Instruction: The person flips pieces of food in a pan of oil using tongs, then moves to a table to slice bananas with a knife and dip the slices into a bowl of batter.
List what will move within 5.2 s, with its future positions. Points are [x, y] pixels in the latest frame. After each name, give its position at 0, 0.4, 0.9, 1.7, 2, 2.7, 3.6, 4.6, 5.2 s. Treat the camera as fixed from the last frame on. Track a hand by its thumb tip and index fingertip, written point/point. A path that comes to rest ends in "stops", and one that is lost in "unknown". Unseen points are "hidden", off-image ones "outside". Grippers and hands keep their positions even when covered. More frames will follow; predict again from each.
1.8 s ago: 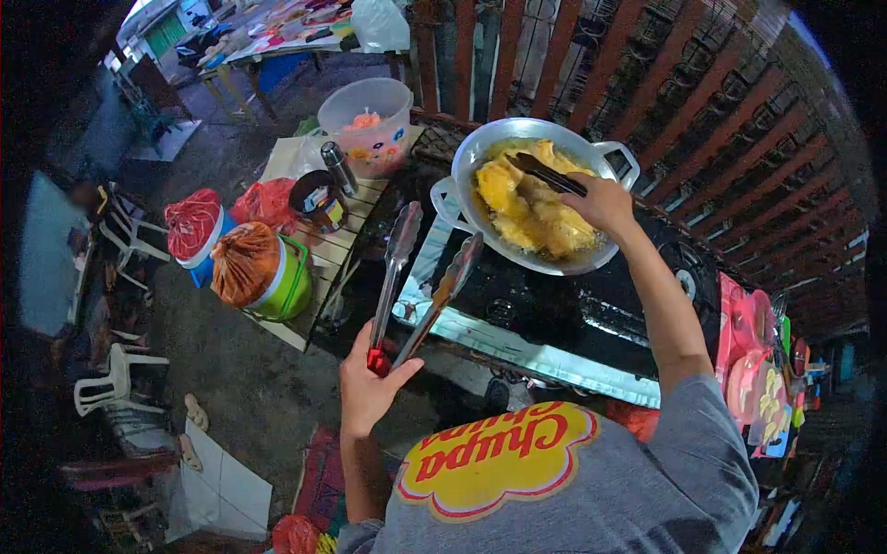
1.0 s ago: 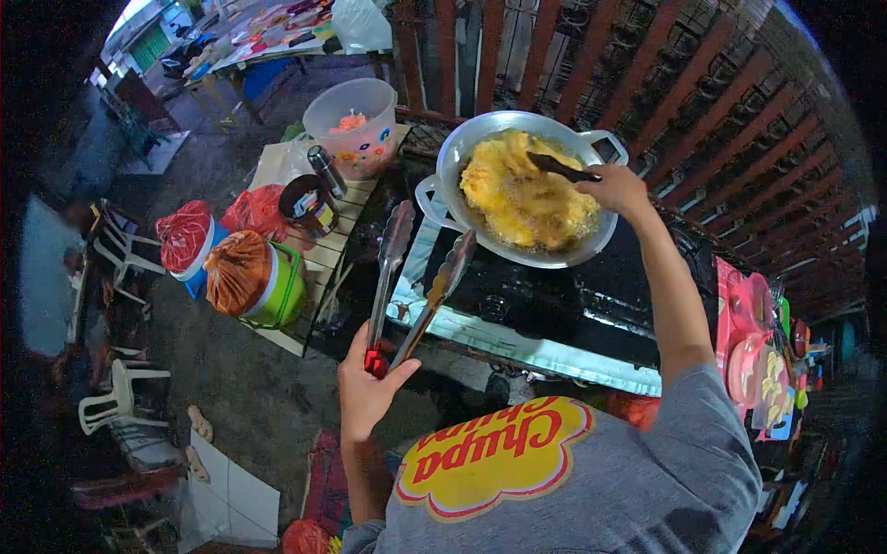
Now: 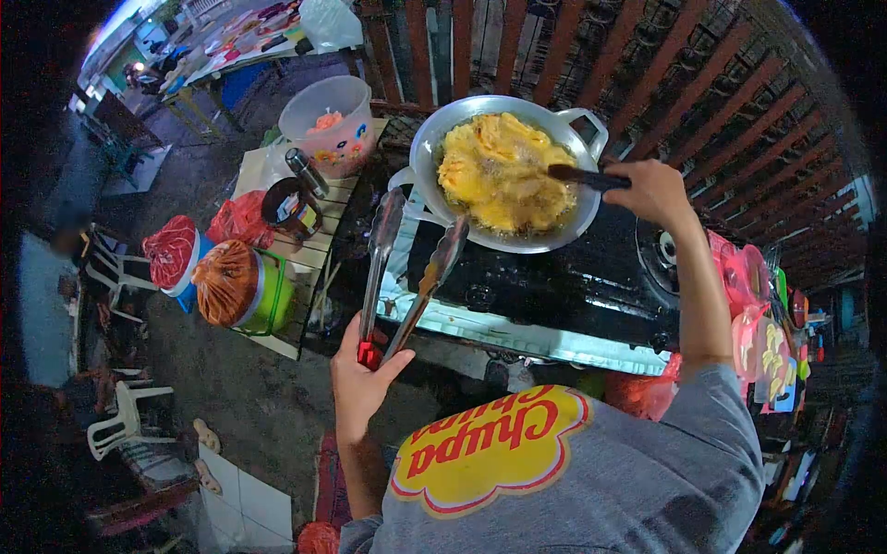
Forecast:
black tongs: [589, 177] [595, 200] [585, 204] [558, 173] [558, 175] [579, 157] [596, 191] [722, 447] [739, 506]
steel tongs with red handle: [402, 277] [406, 275] [409, 276] [405, 278] [397, 284] [368, 250] [421, 234] [561, 235] [725, 366]
left hand: [408, 351]/[371, 309] [411, 351]/[375, 312] [414, 354]/[376, 312] [410, 354]/[373, 313] [402, 355]/[366, 315] [380, 327]/[351, 289] [473, 327]/[459, 315] [674, 331]/[669, 305] [768, 446]/[764, 438]
right hand: [610, 198]/[609, 174] [616, 212]/[613, 190] [613, 218]/[605, 192] [583, 193]/[581, 168] [586, 196]/[584, 179] [575, 187]/[598, 156] [601, 226]/[621, 193] [722, 466]/[709, 444] [730, 515]/[735, 506]

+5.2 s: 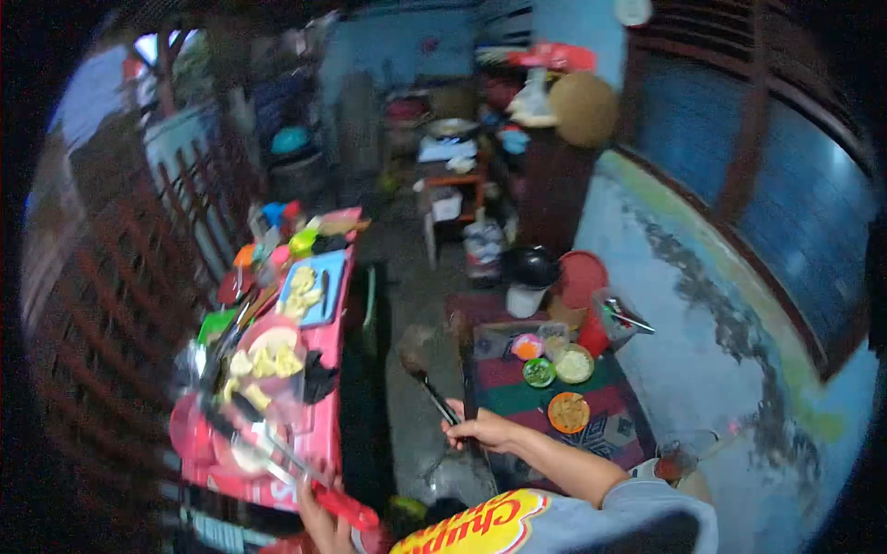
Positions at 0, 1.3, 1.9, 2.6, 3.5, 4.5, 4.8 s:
black tongs: [437, 397] [223, 322] [226, 332] stops
steel tongs with red handle: [284, 460] [229, 347] stops
kitchen knife with wooden handle: [324, 291] [324, 291] [324, 291] [324, 281] [288, 280] [275, 296] [274, 327]
pale peeled banana: hidden [294, 315] [294, 315] [294, 315] [293, 292] [274, 339] [270, 360]
left hand: [300, 472]/[304, 458] [262, 367]/[261, 377] [237, 377]/[237, 385] [296, 309]/[292, 316] [299, 285]/[295, 294] [252, 349]/[252, 345] [249, 377]/[246, 373]
right hand: [447, 436]/[436, 413] [243, 317]/[224, 299] [254, 296]/[244, 299] [329, 266]/[323, 267] [314, 279]/[306, 278] [289, 296]/[289, 303] [290, 318]/[283, 322]

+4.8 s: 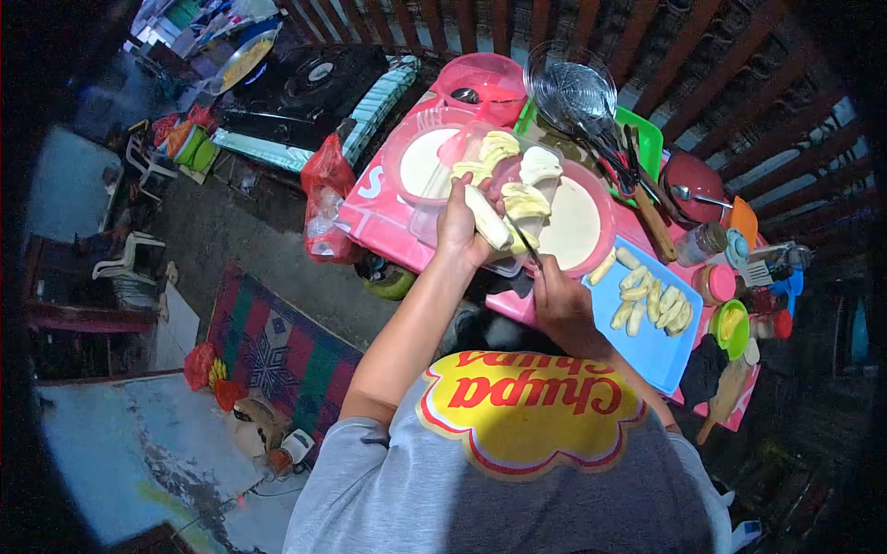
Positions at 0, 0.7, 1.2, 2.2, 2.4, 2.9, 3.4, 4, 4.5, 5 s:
kitchen knife with wooden handle: [524, 241] [497, 224] [499, 217] [508, 223] [506, 224] [513, 239] [495, 229] [488, 223] [491, 227] [495, 230]
pale peeled banana: [485, 217] [474, 207] [480, 209] [487, 211] [482, 210] [440, 191] [457, 197] [465, 201] [468, 205] [479, 211]
left hand: [451, 178]/[472, 173] [441, 170]/[461, 165] [452, 172]/[469, 167] [454, 174]/[472, 170] [448, 171]/[471, 168] [401, 161]/[422, 151] [418, 163]/[438, 155] [428, 167]/[449, 159] [435, 171]/[454, 164] [440, 176]/[463, 169]
right hand: [538, 276]/[538, 260] [498, 287]/[520, 256] [499, 280]/[517, 239] [489, 269]/[505, 227] [495, 242]/[500, 228] [524, 274]/[526, 255] [502, 281]/[515, 254] [494, 264]/[507, 244] [487, 274]/[503, 237] [490, 260]/[492, 228]

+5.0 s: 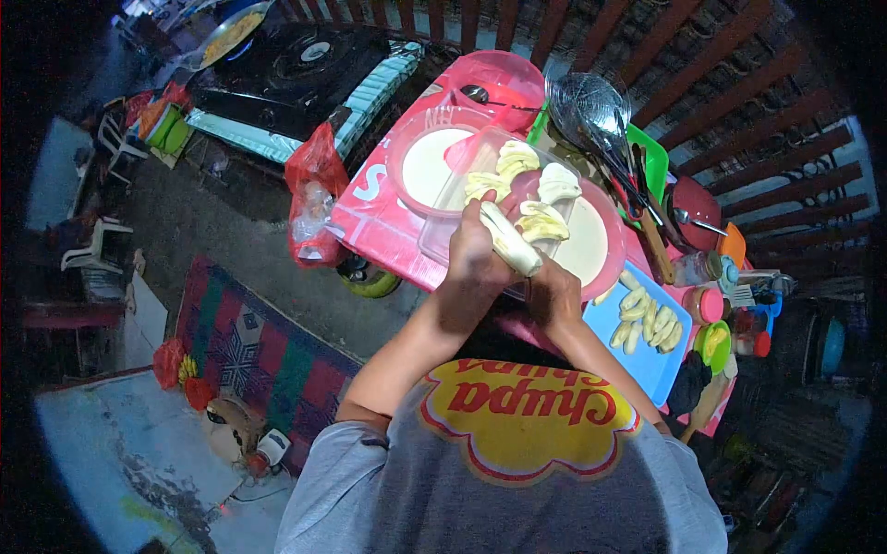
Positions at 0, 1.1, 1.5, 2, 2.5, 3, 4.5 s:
pale peeled banana: [510, 238] [475, 216] [484, 220] [493, 226] [499, 230] [510, 230] [481, 217]
left hand: [472, 197]/[493, 188] [434, 180]/[453, 170] [441, 180]/[463, 171] [450, 186]/[471, 176] [460, 190]/[481, 182] [471, 190]/[492, 183] [431, 183]/[456, 169]
right hand: [515, 289]/[522, 257] [543, 294]/[542, 279] [533, 298]/[541, 284] [522, 292]/[530, 271] [528, 285]/[528, 265] [518, 269]/[519, 247] [543, 289]/[537, 273]

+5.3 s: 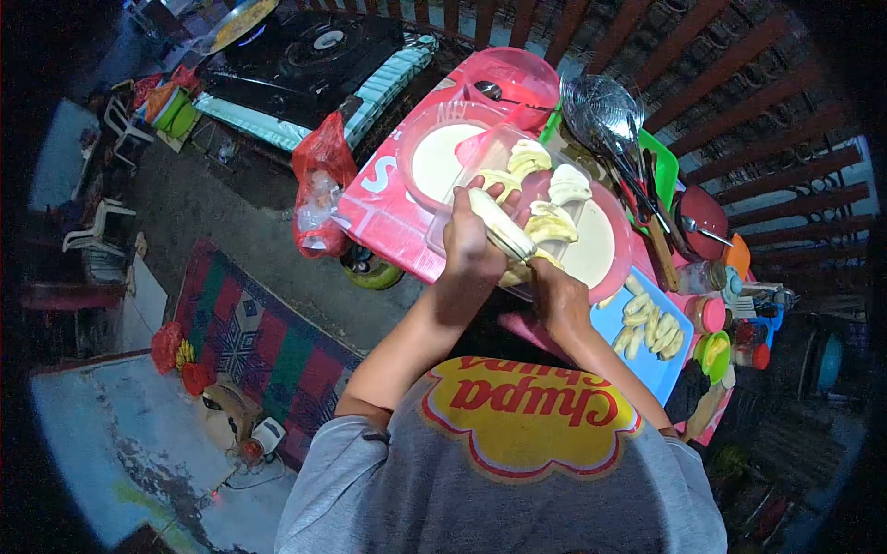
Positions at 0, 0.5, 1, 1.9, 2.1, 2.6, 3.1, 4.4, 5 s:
kitchen knife with wooden handle: [516, 252] [520, 256] hidden hidden [557, 256] [611, 244] [575, 251] [508, 209] [521, 232]
pale peeled banana: [500, 224] [512, 231] [516, 233] [515, 233] [518, 237] [528, 265] [513, 252] [463, 224] [474, 224]
left hand: [454, 187]/[483, 176] [463, 192]/[493, 183] [470, 201]/[494, 191] [475, 196]/[497, 187] [496, 205]/[524, 201] [525, 282]/[524, 255] [506, 243]/[492, 217] [442, 209]/[435, 195] [455, 252]/[462, 226]
right hand: [543, 283]/[534, 266] [533, 279]/[534, 264] [533, 267]/[528, 254] [536, 263]/[526, 242] [549, 256]/[545, 220] [608, 272]/[606, 242] [541, 271]/[529, 262] [479, 221]/[491, 232] [527, 262]/[535, 249]

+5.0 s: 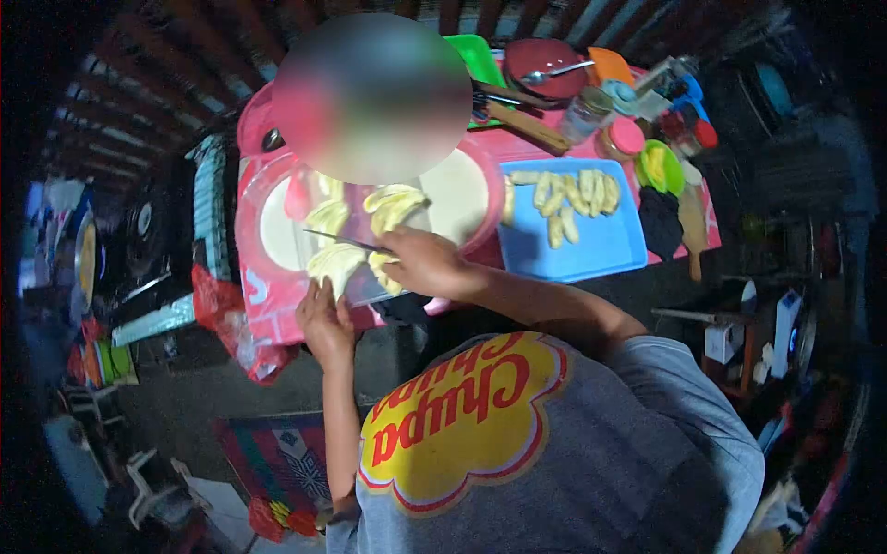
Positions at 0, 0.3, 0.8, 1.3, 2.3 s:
kitchen knife with wooden handle: [363, 245] [583, 197] [628, 221] [633, 179] [529, 246]
yellowish peeled banana: [542, 190] [542, 190] [557, 187] [584, 212] [476, 224]
left hand: [340, 301]/[325, 279] [416, 259]/[407, 238] [567, 202]/[546, 187] [591, 197]/[577, 203] [427, 196]/[447, 176]
right hand: [390, 263]/[388, 245] [567, 216]/[566, 219] [617, 246]/[615, 245] [621, 203]/[612, 187] [550, 265]/[545, 252]

